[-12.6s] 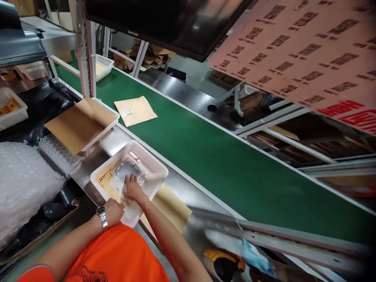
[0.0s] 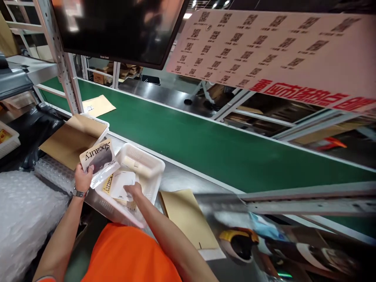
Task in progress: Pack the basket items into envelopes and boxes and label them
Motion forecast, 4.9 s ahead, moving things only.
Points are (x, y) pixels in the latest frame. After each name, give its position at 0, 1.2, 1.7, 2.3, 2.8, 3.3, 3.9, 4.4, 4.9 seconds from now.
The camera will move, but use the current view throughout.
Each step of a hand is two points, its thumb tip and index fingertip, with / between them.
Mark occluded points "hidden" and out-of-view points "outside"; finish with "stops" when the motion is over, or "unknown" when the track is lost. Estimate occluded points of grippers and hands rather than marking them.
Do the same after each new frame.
Beauty pack with black mask: (99, 161) (130, 183) stops
tan Beauty card in clear sleeve: (110, 185) (206, 217) (223, 233) (246, 255) (224, 247) (224, 247) (215, 248) (209, 247) (191, 218)
white rounded flat packet: (123, 185) (234, 227) (231, 233) (217, 235) (246, 238) stops
left hand: (91, 166)/(87, 165) (191, 216)/(177, 204) (194, 210)/(191, 218) (193, 224)/(182, 210) (199, 220)/(195, 221) (197, 230)/(195, 233) (191, 230)/(190, 232) (190, 231)/(188, 233) (188, 230)/(188, 237)
right hand: (123, 186)/(127, 183) (209, 219)/(198, 214) (214, 227)/(207, 214) (231, 240)/(230, 240) (224, 246)/(221, 248) (224, 244)/(216, 242) (218, 236)/(207, 224) unknown

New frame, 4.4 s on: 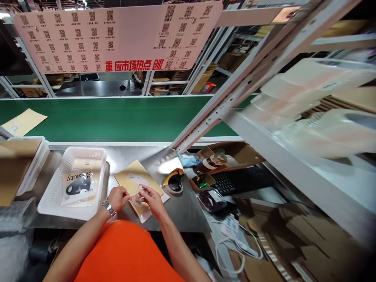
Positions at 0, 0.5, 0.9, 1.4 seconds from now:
tan Beauty card in clear sleeve: (136, 201) (121, 187) (126, 182) (126, 187)

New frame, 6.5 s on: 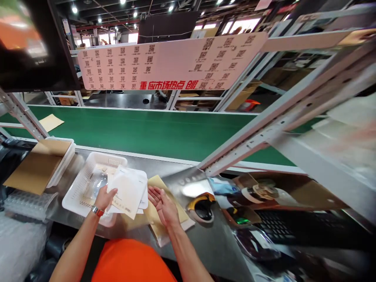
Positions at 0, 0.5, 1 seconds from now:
white rounded flat packet: (141, 192) (148, 190) (156, 189)
bunch of white paper sachets: (125, 192) (125, 187) (140, 192)
left hand: (119, 188)/(117, 187) (116, 185)/(117, 184) (128, 193)/(122, 186)

